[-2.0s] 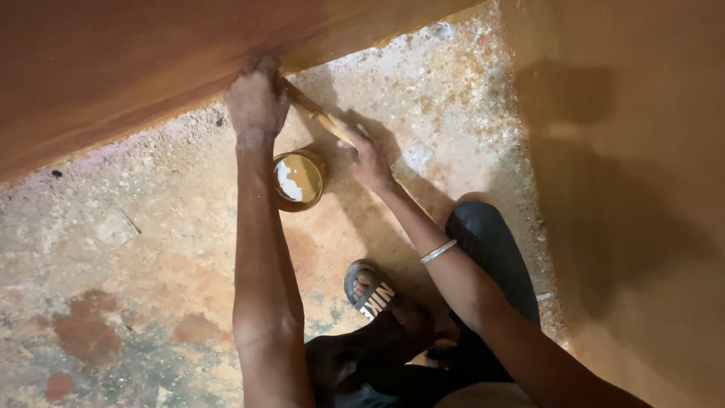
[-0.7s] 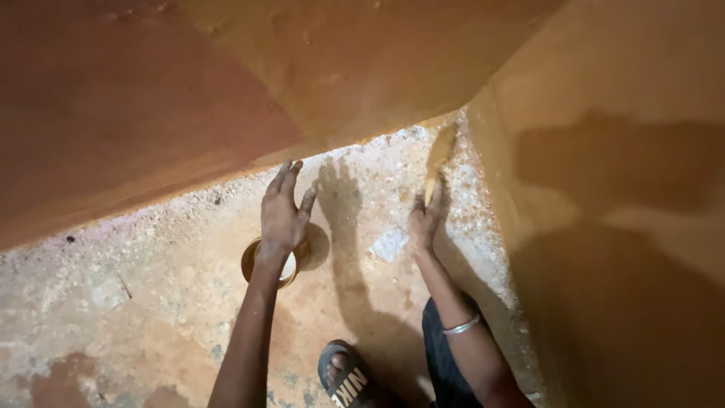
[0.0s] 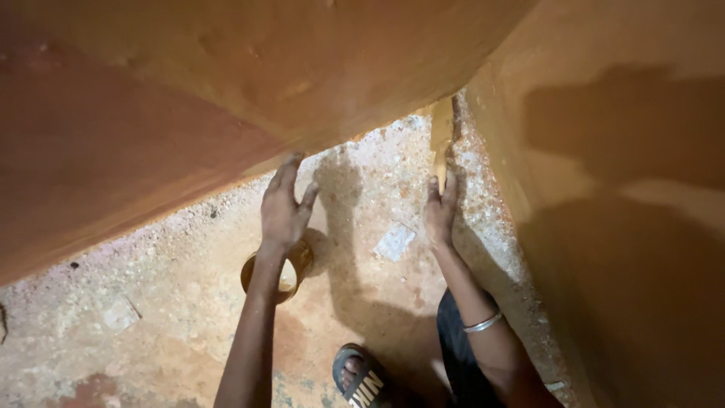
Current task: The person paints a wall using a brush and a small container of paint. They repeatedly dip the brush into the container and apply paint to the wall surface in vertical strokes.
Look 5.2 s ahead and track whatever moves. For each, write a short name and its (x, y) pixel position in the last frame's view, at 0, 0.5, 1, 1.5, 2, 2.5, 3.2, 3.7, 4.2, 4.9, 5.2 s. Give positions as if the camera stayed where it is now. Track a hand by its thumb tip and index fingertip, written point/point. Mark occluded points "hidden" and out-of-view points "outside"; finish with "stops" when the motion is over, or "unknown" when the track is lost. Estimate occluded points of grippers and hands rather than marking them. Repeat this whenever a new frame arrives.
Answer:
paintbrush: (442, 136) (340, 183) (377, 165) (446, 140) (332, 185) (437, 132) (432, 132) (401, 153) (362, 170) (328, 194) (418, 148)
left hand: (315, 185)/(297, 154) (305, 191)/(285, 160) (304, 192)/(285, 162) (304, 185)/(284, 154) (300, 188)/(279, 156) (301, 187)/(281, 156) (296, 188)/(277, 156) (300, 188)/(281, 158) (305, 192)/(288, 161) (302, 189)/(286, 158) (307, 190)/(295, 160)
right hand: (433, 175)/(440, 166) (369, 213)/(370, 189) (380, 198)/(382, 179) (433, 185)/(438, 173) (363, 217)/(363, 195) (425, 177)/(433, 163) (427, 177)/(434, 164) (398, 186)/(404, 165) (382, 198)/(378, 175) (359, 226)/(352, 202) (412, 184)/(420, 168)

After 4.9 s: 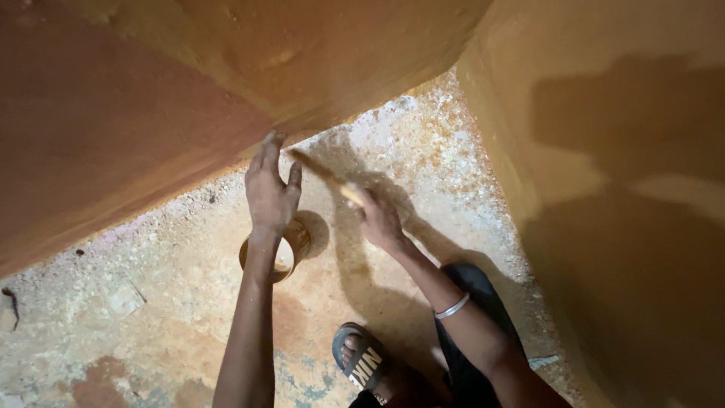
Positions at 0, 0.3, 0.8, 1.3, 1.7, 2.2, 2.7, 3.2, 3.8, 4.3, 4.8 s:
paintbrush: (326, 176) (417, 128) (349, 170) (435, 131) (290, 191) (354, 148) (376, 151) (283, 212) (271, 225) stops
small round paint container: (279, 249) (279, 249) (279, 249) (279, 249) (279, 249) (279, 249) (279, 249) (279, 249) (260, 230) (262, 227) (270, 232)
left hand: (298, 167)/(282, 136) (303, 169)/(290, 138) (299, 166)/(289, 139) (285, 174)/(274, 149) (255, 163)/(243, 154) (233, 160)/(237, 152) (237, 160)/(233, 153) (248, 222)/(250, 223) (259, 239)/(251, 234) (257, 235)/(251, 228) (264, 241)/(257, 236)
right hand: (357, 207)/(350, 183) (411, 165)/(419, 148) (361, 194)/(359, 176) (412, 167)/(421, 157) (319, 218)/(318, 197) (354, 191)/(363, 176) (365, 186)/(374, 174) (333, 253)/(330, 230) (367, 283)/(370, 235) (383, 295)/(384, 239) (383, 301)/(385, 244)

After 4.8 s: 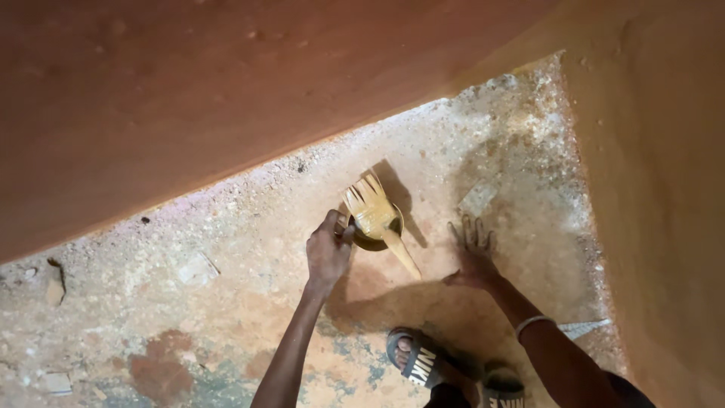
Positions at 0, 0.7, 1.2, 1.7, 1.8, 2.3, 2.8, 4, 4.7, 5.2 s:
paintbrush: (376, 215) (376, 215) (376, 215) (376, 215) (376, 215) (360, 227) (367, 244) (356, 267) (379, 203) (342, 155)
small round paint container: (375, 224) (382, 223) (369, 233) (364, 232) (368, 233) (363, 245) (353, 235) (325, 253) (322, 253) (339, 240)
left hand: (351, 227)/(343, 221) (352, 224)/(344, 217) (341, 229)/(334, 222) (339, 225)/(327, 214) (341, 223)/(329, 214) (339, 223)/(330, 220) (326, 216)/(316, 216) (306, 219)/(306, 199) (289, 221)/(291, 215) (303, 148)/(299, 140)
right hand: (446, 281)/(452, 225) (440, 278)/(452, 214) (438, 269)/(448, 208) (414, 228)/(422, 205) (406, 215)/(409, 210) (378, 239)/(378, 209) (391, 225)/(387, 222) (417, 253)/(376, 240) (406, 201)/(401, 181) (349, 168)/(353, 146)

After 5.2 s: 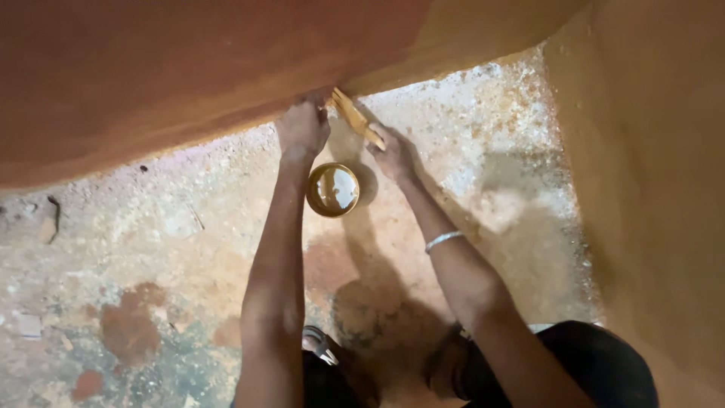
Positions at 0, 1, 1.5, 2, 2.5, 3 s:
paintbrush: (355, 117) (421, 98) (372, 105) (340, 133) (432, 108) (375, 111)
left hand: (319, 111)/(317, 105) (314, 106)/(306, 88) (321, 117)/(313, 93) (316, 112)/(310, 100) (334, 116)/(329, 94) (312, 117)/(309, 98)
right hand: (364, 140)/(370, 119) (400, 126)/(412, 114) (372, 129)/(380, 107) (353, 158)/(347, 135) (411, 130)/(429, 117) (374, 138)/(382, 117)

